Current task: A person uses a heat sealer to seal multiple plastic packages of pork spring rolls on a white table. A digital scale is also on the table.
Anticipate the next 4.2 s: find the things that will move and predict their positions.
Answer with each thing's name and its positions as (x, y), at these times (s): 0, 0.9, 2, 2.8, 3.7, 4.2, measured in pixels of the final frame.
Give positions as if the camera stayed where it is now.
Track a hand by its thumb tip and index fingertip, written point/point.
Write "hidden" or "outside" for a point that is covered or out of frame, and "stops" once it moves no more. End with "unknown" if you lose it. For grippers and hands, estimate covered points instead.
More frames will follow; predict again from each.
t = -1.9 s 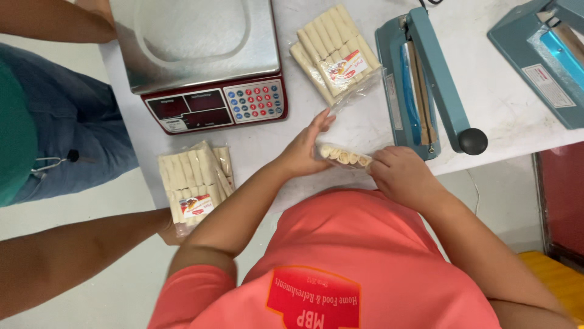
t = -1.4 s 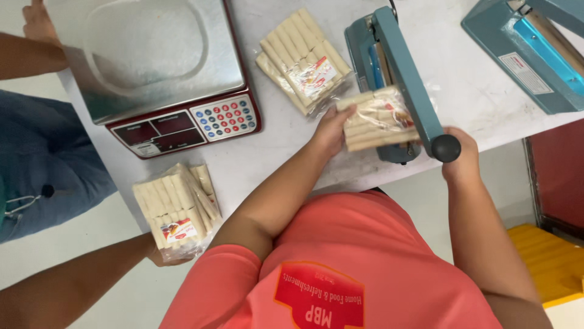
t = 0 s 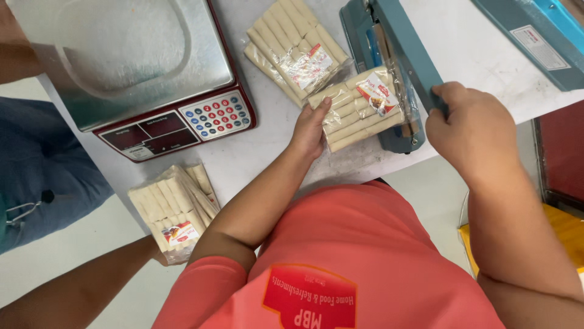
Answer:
teal heat sealer with black knob: (400, 62) (389, 61) (402, 68) (392, 81) stops
plastic pack of spring rolls: (360, 109) (358, 110) (354, 128) (309, 106) (294, 53) (294, 53)
plastic pack of spring rolls: (167, 216) (167, 216) (167, 216) (167, 216) (164, 213) (336, 179)
left hand: (329, 98)/(331, 98) (314, 100)/(355, 92) (308, 127)/(350, 117) (218, 185)/(222, 184) (187, 239)/(198, 230) (317, 199)/(318, 178)
right hand: (436, 120)/(439, 99) (411, 127)/(414, 112) (448, 127)/(438, 112) (319, 109)/(327, 87) (357, 141)/(355, 143) (346, 189)/(353, 171)

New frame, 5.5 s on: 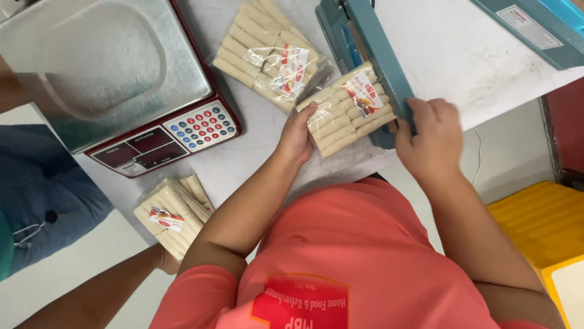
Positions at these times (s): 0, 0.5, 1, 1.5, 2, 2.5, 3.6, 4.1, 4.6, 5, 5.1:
teal heat sealer with black knob: (376, 62) (371, 64) (375, 58) (366, 59) (368, 59) (383, 68) (385, 76) stops
plastic pack of spring rolls: (349, 110) (347, 117) (345, 111) (342, 111) (344, 114) (342, 112) (299, 178) (249, 162) stops
plastic pack of spring rolls: (170, 218) (170, 218) (170, 218) (170, 218) (170, 218) (170, 218) (170, 218) (169, 219) (342, 175) stops
left hand: (316, 109)/(319, 101) (314, 114)/(319, 109) (315, 104)/(318, 103) (317, 106)/(320, 106) (305, 128)/(332, 103) (301, 117)/(341, 102) (250, 197)/(247, 185) (186, 236)/(193, 229) (327, 190)/(331, 174) (338, 189)/(341, 162) (346, 189)/(349, 159)
right hand: (406, 127)/(412, 107) (418, 125)/(412, 107) (413, 116)/(417, 98) (398, 119)/(400, 107) (403, 120)/(401, 112) (442, 111)/(425, 91) (319, 175)/(327, 165) (313, 161)/(316, 150) (349, 190)/(357, 171) (358, 199)/(357, 180) (360, 196)/(358, 179)

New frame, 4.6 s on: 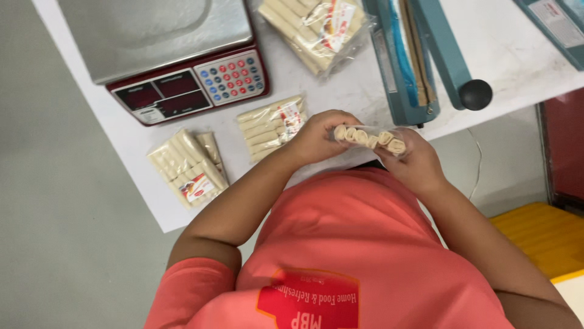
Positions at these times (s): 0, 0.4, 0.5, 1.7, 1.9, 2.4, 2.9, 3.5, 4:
teal heat sealer with black knob: (424, 48) (424, 48) (424, 48) (419, 32) (407, 36) (418, 37) (410, 45) (409, 43) (421, 37)
plastic pack of spring rolls: (370, 140) (371, 134) (372, 136) (382, 73) (377, 76) (378, 75) (377, 78) (377, 76) (391, 71)
left hand: (354, 150)/(361, 133) (366, 151)/(373, 122) (376, 148)/(381, 119) (354, 65)/(346, 61) (350, 69)/(345, 66) (346, 67)/(342, 62) (334, 74)/(347, 68) (330, 82)/(362, 67) (358, 75)/(386, 76)
right hand: (374, 156)/(383, 138) (387, 159)/(388, 140) (389, 157)/(389, 140) (451, 82)/(460, 70) (434, 93)/(434, 71) (458, 79)/(450, 57) (432, 97)/(430, 79) (442, 95)/(431, 79) (477, 74)/(457, 55)

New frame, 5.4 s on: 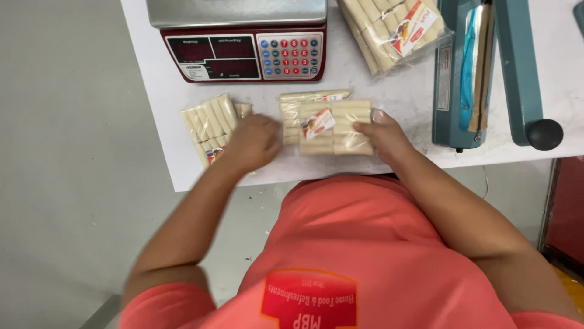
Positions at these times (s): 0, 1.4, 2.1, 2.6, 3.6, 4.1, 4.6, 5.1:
teal heat sealer with black knob: (493, 64) (493, 64) (493, 64) (487, 55) (473, 62) (476, 64) (493, 67) (494, 74)
plastic pack of spring rolls: (336, 128) (304, 114) stops
plastic pack of spring rolls: (211, 130) (433, 156) (445, 122) (433, 93) (433, 90) (433, 94) (444, 88) (434, 104)
left hand: (280, 149)/(279, 137) (414, 165)/(421, 144) (414, 118)/(407, 111) (408, 78)/(399, 71) (411, 71)/(404, 75) (399, 93)/(424, 92) (412, 83)/(443, 90) (384, 95)/(420, 92)
right hand: (344, 128)/(356, 115) (446, 191)/(437, 176) (493, 165)/(487, 160) (507, 127)/(509, 110) (488, 120)/(490, 110) (489, 121)/(489, 114) (529, 117)/(525, 100) (544, 127)/(532, 111)

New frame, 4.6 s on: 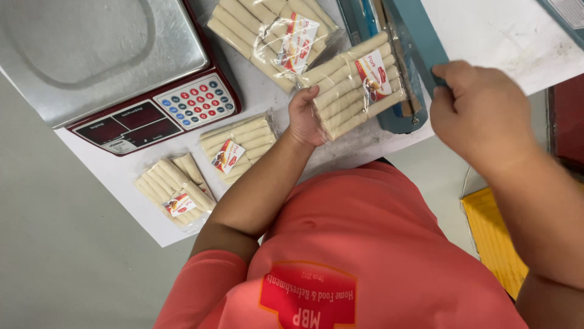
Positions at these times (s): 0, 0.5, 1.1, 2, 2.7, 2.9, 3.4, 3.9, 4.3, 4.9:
teal heat sealer with black knob: (403, 41) (404, 50) (406, 49) (406, 49) (406, 49) (406, 49) (388, 34) (402, 38) (388, 38) (389, 38)
plastic pack of spring rolls: (354, 86) (349, 106) (303, 164) (237, 146) stops
plastic pack of spring rolls: (172, 193) (172, 193) (172, 193) (328, 216) (362, 152) (381, 112) (357, 85) (354, 87) stops
left hand: (318, 94)/(356, 85) (296, 114)/(330, 99) (265, 162)/(268, 148) (306, 246)/(310, 216) (335, 149)/(340, 135) (354, 110)/(347, 107) (326, 79)/(324, 71) (321, 79)/(316, 68) (322, 74)/(321, 71) (296, 90)/(339, 71)
right hand: (442, 98)/(438, 76) (456, 109)/(443, 93) (318, 164)/(319, 148) (334, 227)/(332, 191) (397, 175)/(401, 175) (442, 131)/(438, 130) (425, 105)/(426, 77) (450, 91)/(439, 62) (415, 97)/(413, 80) (414, 101)/(412, 85)

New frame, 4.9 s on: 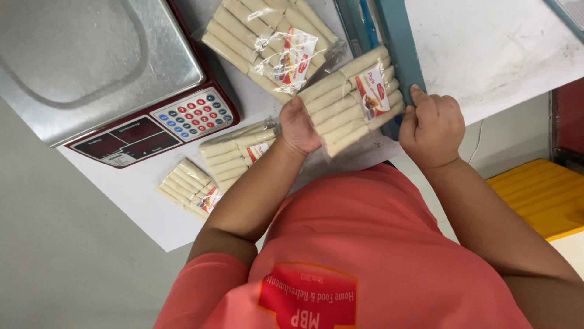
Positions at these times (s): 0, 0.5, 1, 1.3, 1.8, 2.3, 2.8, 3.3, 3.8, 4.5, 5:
teal heat sealer with black knob: (389, 46) (403, 54) (400, 60) (404, 66) stops
plastic pack of spring rolls: (351, 101) (355, 100) (348, 122) (322, 183) (284, 219) (260, 151) (245, 156) (217, 164) stops
plastic pack of spring rolls: (190, 188) (190, 188) (190, 188) (190, 188) (190, 188) (190, 188) (186, 197) (269, 241) (336, 175) (347, 171) (340, 170)
left hand: (295, 104)/(339, 83) (300, 99)/(332, 88) (284, 113)/(334, 106) (245, 173)/(300, 161) (222, 205)/(262, 183) (211, 206)/(215, 191) (210, 211)/(217, 205) (264, 262)/(258, 240) (328, 188)/(329, 171) (322, 198)/(332, 182) (312, 194)/(316, 185)
right hand: (415, 112)/(412, 96) (442, 115)/(436, 85) (448, 119)/(440, 93) (404, 177)/(384, 158) (335, 209)/(332, 186) (281, 144)/(289, 134) (261, 171)/(286, 135) (306, 233)/(282, 168) (354, 206)/(348, 191) (377, 192)/(375, 181) (373, 192)/(374, 182)

